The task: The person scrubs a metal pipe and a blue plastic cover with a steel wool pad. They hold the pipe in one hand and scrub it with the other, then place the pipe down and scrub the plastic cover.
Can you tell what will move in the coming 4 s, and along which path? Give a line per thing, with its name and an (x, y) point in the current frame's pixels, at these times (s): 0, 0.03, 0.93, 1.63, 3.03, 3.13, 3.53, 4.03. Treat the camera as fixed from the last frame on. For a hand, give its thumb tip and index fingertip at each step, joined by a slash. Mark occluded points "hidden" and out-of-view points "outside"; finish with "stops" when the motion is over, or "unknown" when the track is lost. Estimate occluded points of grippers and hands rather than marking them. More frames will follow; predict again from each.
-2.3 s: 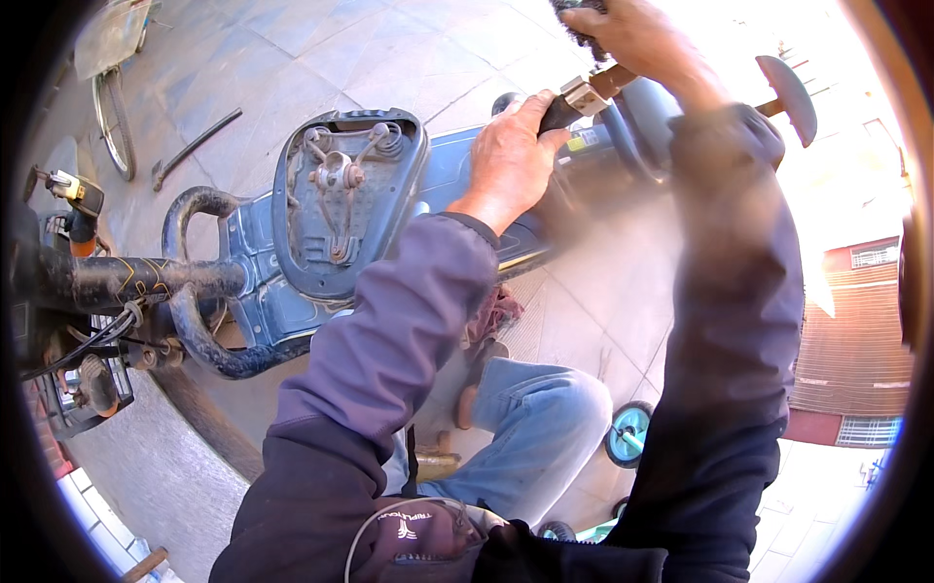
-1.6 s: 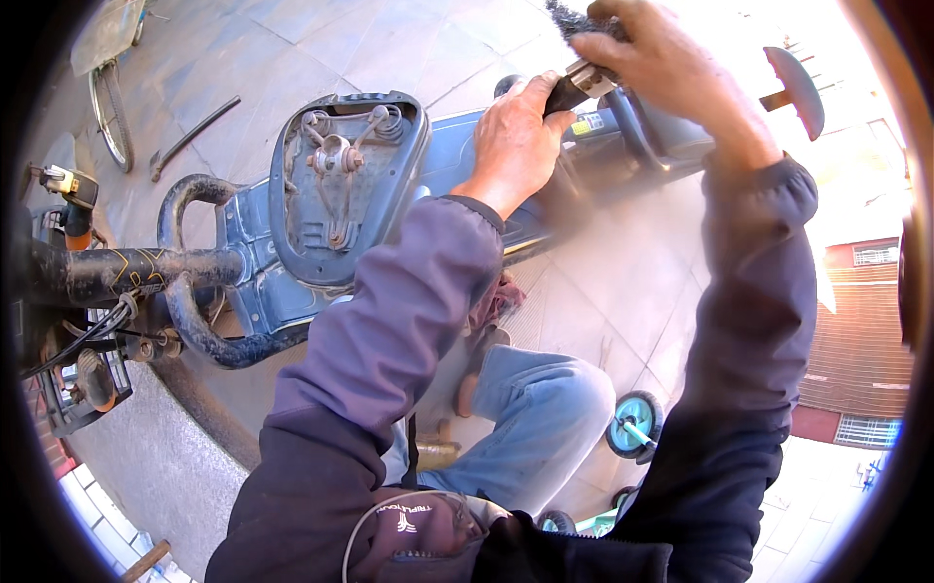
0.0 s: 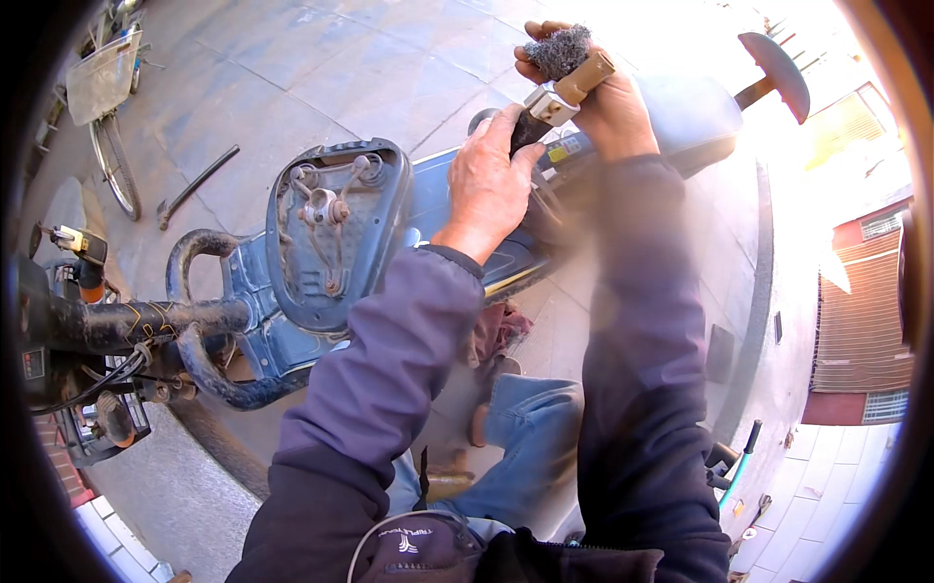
steel wool pad: (558, 51) (557, 51) (578, 59) (567, 64) (609, 90) (593, 73) (616, 114) (547, 215)
left hand: (541, 149)/(522, 111) (541, 149)/(522, 112) (539, 150)/(517, 113) (539, 150)/(516, 117) (539, 148)/(518, 113) (539, 148)/(519, 111) (544, 146)/(517, 107) (560, 121)/(534, 89)
right hand: (596, 32)/(543, 26) (592, 27)/(539, 23) (625, 32)/(564, 46) (634, 19)/(574, 48) (653, 67)/(605, 50) (642, 52)/(593, 42) (652, 94)/(619, 91) (576, 182)/(547, 181)

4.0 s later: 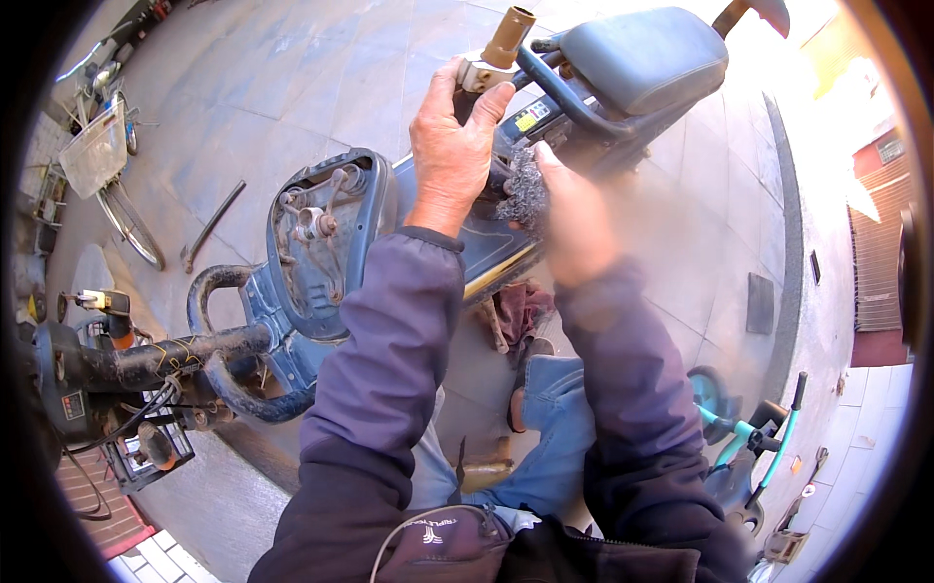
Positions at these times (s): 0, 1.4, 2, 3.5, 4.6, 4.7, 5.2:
steel wool pad: (524, 188) (521, 131) (380, 90) (451, 11) (458, 27) (480, 35) (462, 19)
left hand: (509, 89)/(478, 63) (526, 173)/(517, 111) (381, 106)/(347, 81) (469, 26)/(465, 15) (461, 10)/outside (498, 50)/(488, 3) (472, 5)/(481, 8)
right hand: (544, 147)/(518, 153) (585, 119)/(517, 117) (507, 182)/(520, 166) (490, 178)/(510, 156) (489, 177)/(507, 158) unknown

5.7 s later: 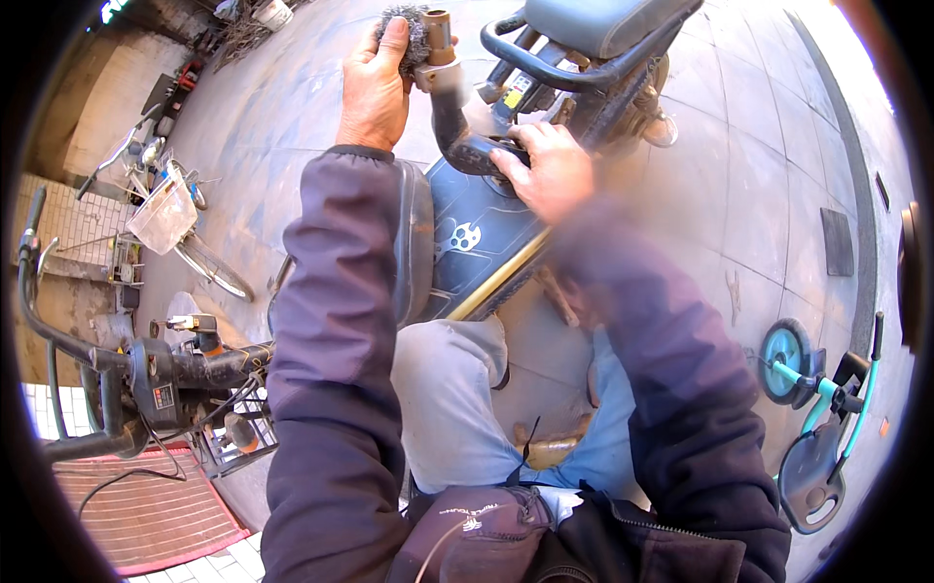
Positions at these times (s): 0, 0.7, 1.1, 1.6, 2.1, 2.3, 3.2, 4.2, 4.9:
steel wool pad: (404, 36) (390, 51) (395, 131) (400, 135) (397, 134) (397, 133) (387, 123) (382, 124) (434, 54)
left hand: (396, 25)/(421, 17) (363, 36)/(392, 27) (371, 115)/(392, 109) (382, 122)/(398, 118) (375, 119)/(396, 117) (374, 119)/(398, 116) (364, 114)/(382, 104) (360, 115)/(375, 105) (479, 55)/(414, 23)
right hand: (497, 156)/(514, 133) (503, 156)/(519, 134) (509, 154)/(523, 135) (444, 69)/(449, 60) (481, 51)/(461, 56) (483, 52)/(466, 52) (493, 127)/(496, 120) (504, 158)/(506, 141) (496, 158)/(499, 145)

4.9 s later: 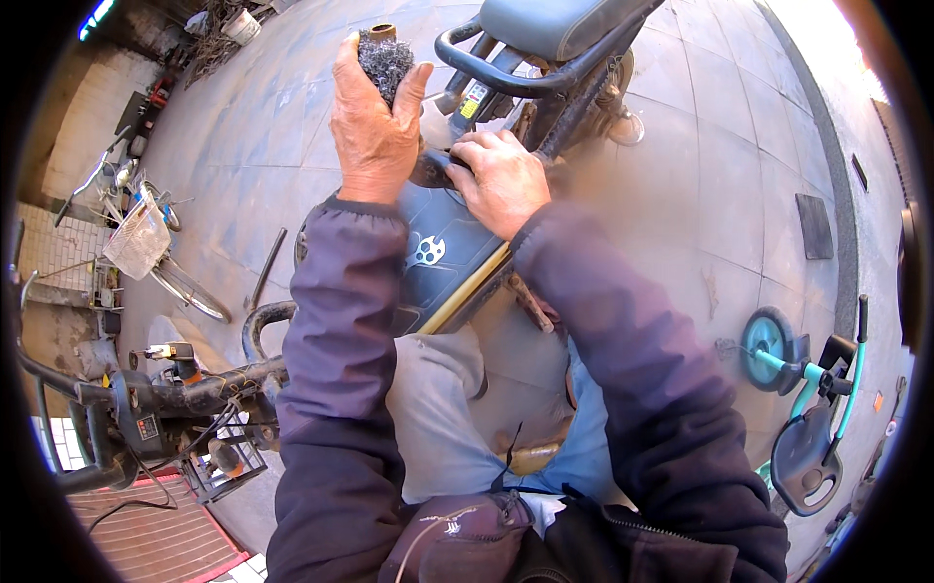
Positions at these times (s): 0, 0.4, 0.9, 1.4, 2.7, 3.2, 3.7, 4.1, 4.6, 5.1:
steel wool pad: (384, 69) (360, 64) (378, 69) (359, 64) (352, 62) (350, 65) (365, 73) (354, 60) (346, 66) (356, 71)
left hand: (429, 66)/(364, 38) (358, 47)/(375, 39) (411, 62)/(365, 45) (380, 53)/(366, 43) (342, 36)/(358, 36) (366, 50)/(354, 48) (390, 64)/(365, 47) (375, 53)/(355, 41) (365, 50)/(350, 46) (380, 55)/(355, 44)

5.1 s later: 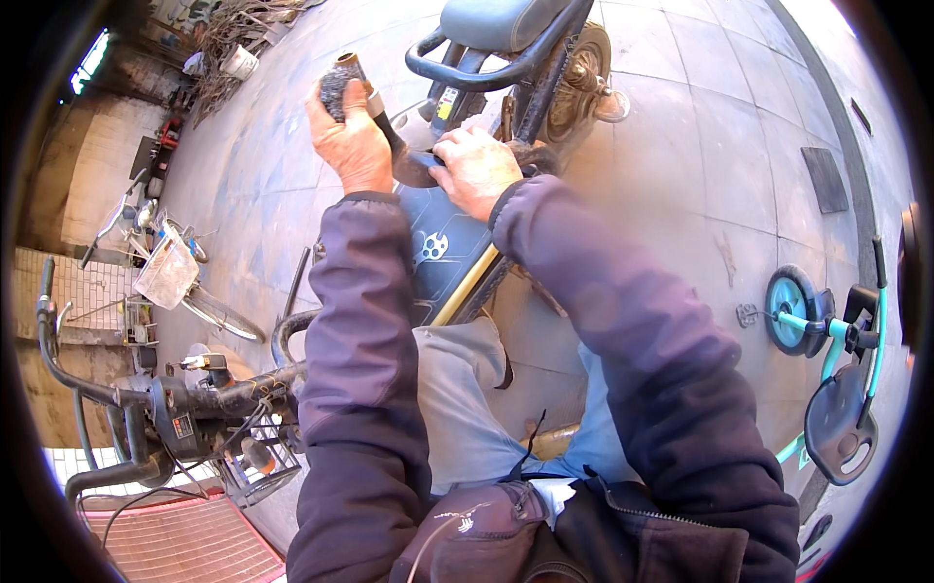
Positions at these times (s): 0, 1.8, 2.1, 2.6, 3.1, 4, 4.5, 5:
left hand: (354, 78)/(333, 72) (341, 93)/(325, 79) (368, 92)/(333, 71) (357, 69)/(343, 69) (376, 78)/(332, 67) (382, 82)/(330, 63) (369, 67)/(344, 66) (378, 82)/(346, 68)

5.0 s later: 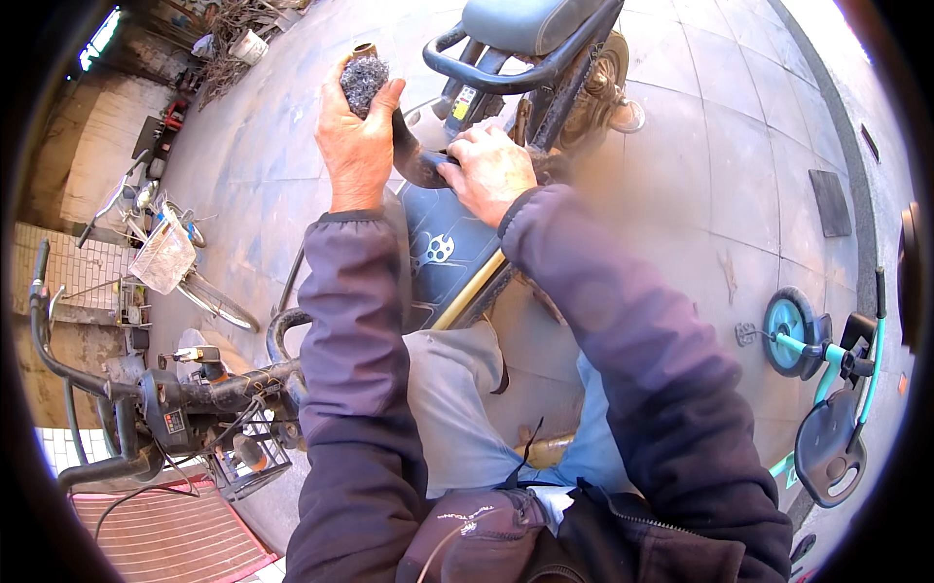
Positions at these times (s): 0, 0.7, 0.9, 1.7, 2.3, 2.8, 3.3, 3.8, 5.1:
steel wool pad: (363, 85) (365, 84) (371, 83) (370, 84) (363, 83) (352, 97) (356, 92) (355, 96) (337, 99)
left hand: (392, 76)/(359, 59) (388, 68)/(361, 67) (360, 61)/(371, 67) (398, 76)/(369, 71) (394, 85)/(349, 67) (379, 95)/(366, 78) (387, 97)/(373, 81) (379, 98)/(376, 80) (352, 87)/(380, 80)

